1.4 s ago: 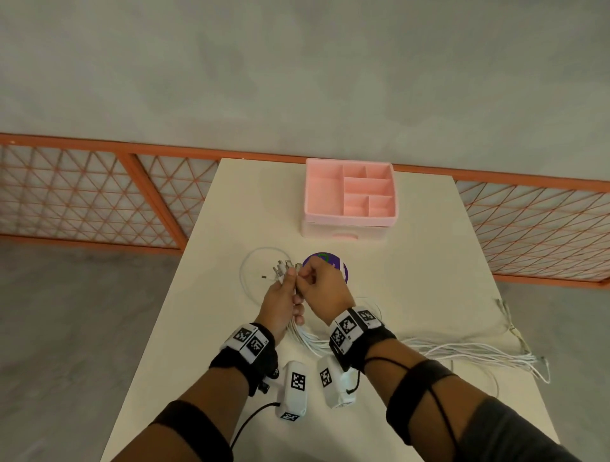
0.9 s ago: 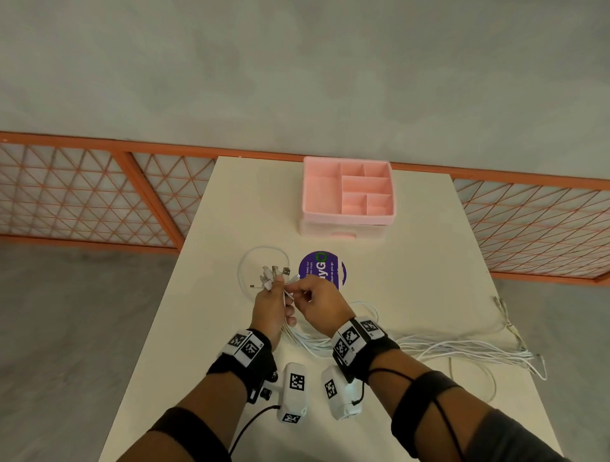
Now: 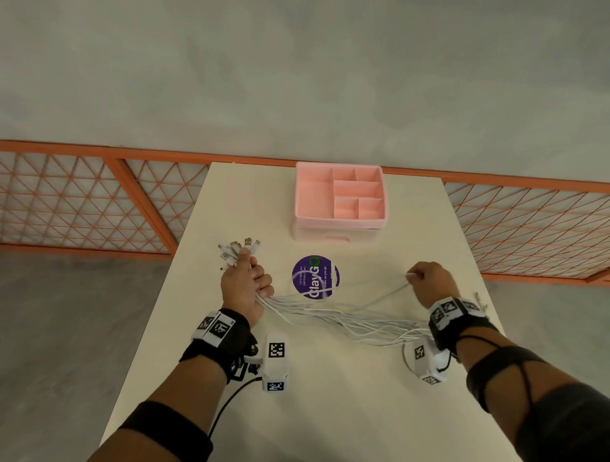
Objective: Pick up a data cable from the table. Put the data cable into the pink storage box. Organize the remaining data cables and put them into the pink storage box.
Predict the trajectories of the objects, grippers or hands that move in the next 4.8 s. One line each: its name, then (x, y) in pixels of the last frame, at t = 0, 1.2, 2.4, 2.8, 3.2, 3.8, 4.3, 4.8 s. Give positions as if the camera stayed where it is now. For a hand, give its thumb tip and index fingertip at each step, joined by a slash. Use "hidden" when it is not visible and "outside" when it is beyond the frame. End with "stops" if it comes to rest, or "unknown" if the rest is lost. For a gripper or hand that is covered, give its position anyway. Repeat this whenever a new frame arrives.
bundle of white data cables: (343, 319) (346, 309) (391, 292) (371, 331) (347, 327) (314, 295) (321, 297) (332, 288)
left hand: (244, 249)/(255, 264) (265, 223)/(275, 241) (261, 233)/(271, 248) (259, 247)/(271, 262) (280, 250)/(284, 268) (288, 273)/(290, 285) (349, 297)/(330, 312) (353, 279)/(343, 304)
right hand: (410, 277)/(410, 280) (351, 270)/(355, 254) (540, 306)/(541, 304) (486, 373)/(493, 362) (327, 309)/(329, 281) (308, 311)/(321, 314) (329, 306)/(340, 301) (358, 277)/(371, 286)

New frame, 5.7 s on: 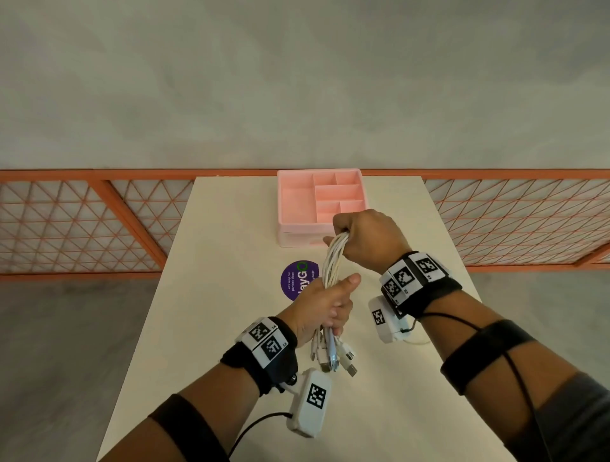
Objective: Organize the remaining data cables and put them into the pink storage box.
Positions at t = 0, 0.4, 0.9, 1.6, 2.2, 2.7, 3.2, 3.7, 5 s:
bundle of white data cables: (331, 281) (324, 284) (322, 254) (286, 289) (311, 296) (312, 285) (317, 285) (314, 280) (315, 254)
left hand: (360, 277)/(334, 302) (335, 242)/(316, 275) (290, 176)/(289, 216) (275, 223)/(279, 252) (319, 259)/(326, 301) (330, 271)/(325, 280) (334, 267)/(309, 280) (322, 257)/(300, 273) (299, 223)/(285, 243)
right hand: (327, 240)/(352, 243) (326, 264)/(326, 269) (311, 272)/(310, 272) (291, 338)/(308, 340) (332, 292)/(317, 284) (306, 256)/(307, 261) (320, 273)/(304, 252) (317, 273)/(302, 266) (332, 262)/(341, 268)

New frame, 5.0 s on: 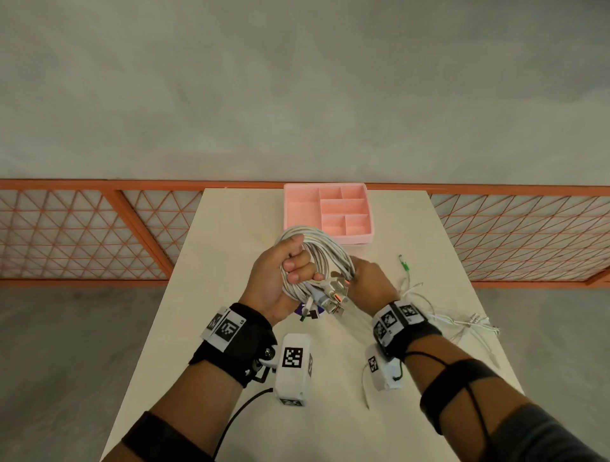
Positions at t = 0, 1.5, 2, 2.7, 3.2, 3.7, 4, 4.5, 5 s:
bundle of white data cables: (319, 269) (292, 275) (302, 275) (327, 298) (327, 290) (314, 281) (310, 275) (312, 268) (307, 276)
left hand: (304, 238)/(290, 257) (322, 268)/(292, 259) (334, 322)/(308, 279) (328, 295)/(334, 289) (328, 276)/(333, 275) (314, 262)/(320, 262) (308, 256)/(313, 255) (310, 250)/(312, 247) (303, 250)/(304, 259)
right hand: (335, 276)/(344, 283) (313, 335)/(319, 332) (329, 312)/(332, 306) (341, 263)/(338, 258) (335, 272)/(339, 268) (316, 286)/(323, 265) (319, 302)/(313, 283) (323, 296)/(315, 291) (308, 333)/(305, 324)

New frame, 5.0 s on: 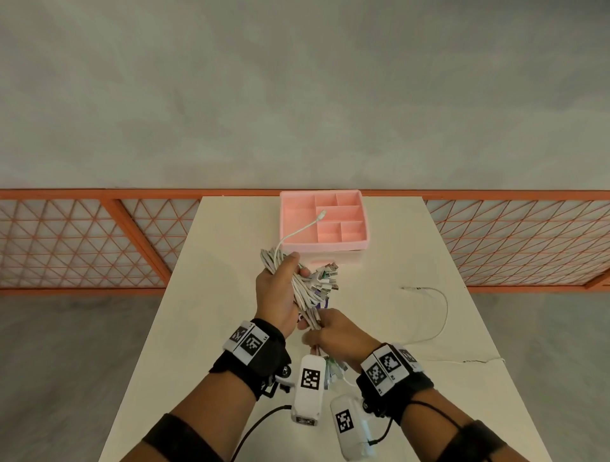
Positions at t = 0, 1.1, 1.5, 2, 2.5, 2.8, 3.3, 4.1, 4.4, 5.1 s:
bundle of white data cables: (301, 284) (291, 282) (285, 286) (278, 294) (294, 294) (296, 283) (300, 299) (312, 305) (312, 287) (295, 267)
left hand: (297, 258)/(298, 266) (329, 290)/(299, 275) (318, 288)/(293, 291) (296, 283)/(291, 298) (330, 322)/(327, 310) (331, 328)/(315, 284) (321, 315)/(322, 299) (308, 301)/(331, 294) (303, 276)/(330, 273) (294, 254)/(299, 245)
right hand: (303, 340)/(300, 331) (310, 341)/(307, 338) (309, 332)/(307, 328) (292, 327)/(297, 314) (311, 311)/(314, 311) (309, 315)/(316, 308) (300, 301)/(308, 308) (333, 250)/(327, 248) (334, 244)/(327, 257) (314, 297)/(311, 307)

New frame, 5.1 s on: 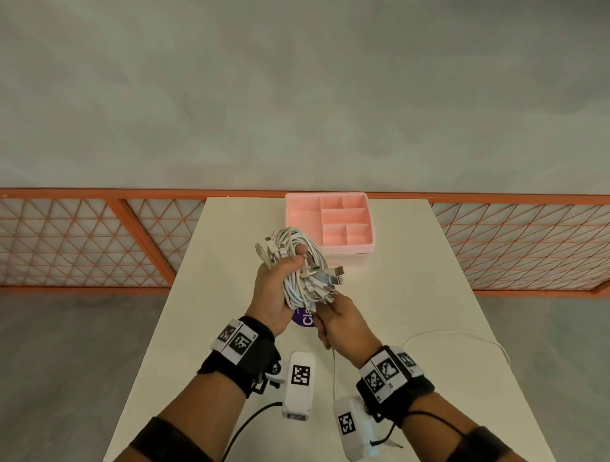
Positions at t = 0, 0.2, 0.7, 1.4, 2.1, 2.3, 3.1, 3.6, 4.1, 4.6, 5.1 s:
bundle of white data cables: (301, 271) (297, 276) (280, 277) (315, 311) (312, 291) (312, 295) (283, 282) (305, 310) (321, 311) (322, 296) (314, 296)
left hand: (301, 259)/(306, 249) (304, 268)/(307, 262) (299, 275)/(283, 264) (332, 300)/(333, 295) (304, 273)/(322, 278) (304, 276)/(321, 280) (283, 262)/(286, 266) (311, 292)/(315, 302) (318, 283)/(338, 296) (314, 274)/(331, 280) (312, 279)/(319, 292)
right hand: (320, 302)/(317, 312) (315, 316)/(312, 327) (306, 328)/(306, 330) (322, 275)/(321, 273) (333, 248)/(321, 253) (333, 252)/(321, 268) (301, 325)/(307, 333) (305, 304)/(308, 297) (317, 263)/(318, 262) (339, 258)/(316, 276) (316, 277)/(312, 288)

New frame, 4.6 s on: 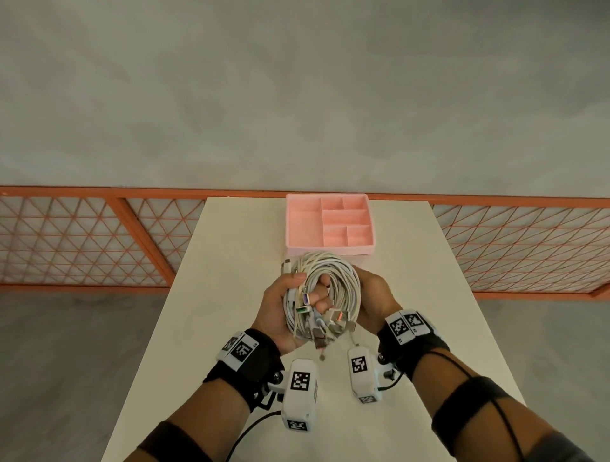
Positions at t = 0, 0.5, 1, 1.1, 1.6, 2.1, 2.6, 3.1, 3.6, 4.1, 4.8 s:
bundle of white data cables: (322, 297) (314, 298) (320, 319) (322, 322) (317, 327) (312, 320) (313, 340) (315, 327) (311, 328) (296, 329) (294, 333)
translucent drawer of the pink storage box: (356, 261) (356, 261) (356, 261) (356, 261) (356, 261) (356, 261) (356, 261) (356, 261) (356, 261) (333, 251) (333, 262)
left hand: (315, 276)/(332, 282) (313, 280)/(320, 294) (323, 304)/(315, 286) (322, 304)/(318, 287) (316, 310)/(319, 292) (302, 301)/(301, 284) (306, 323)/(311, 313) (303, 310)/(304, 299) (296, 311)/(297, 302) (280, 318)/(282, 311) (277, 325)/(280, 316)
right hand: (340, 259)/(317, 277) (317, 278)/(312, 290) (331, 312)/(327, 308) (333, 317)/(326, 310) (327, 325)/(312, 295) (316, 324)/(311, 301) (326, 333)/(316, 321) (320, 311)/(315, 305) (315, 298)/(307, 309) (327, 276)/(327, 281) (333, 277)/(329, 283)

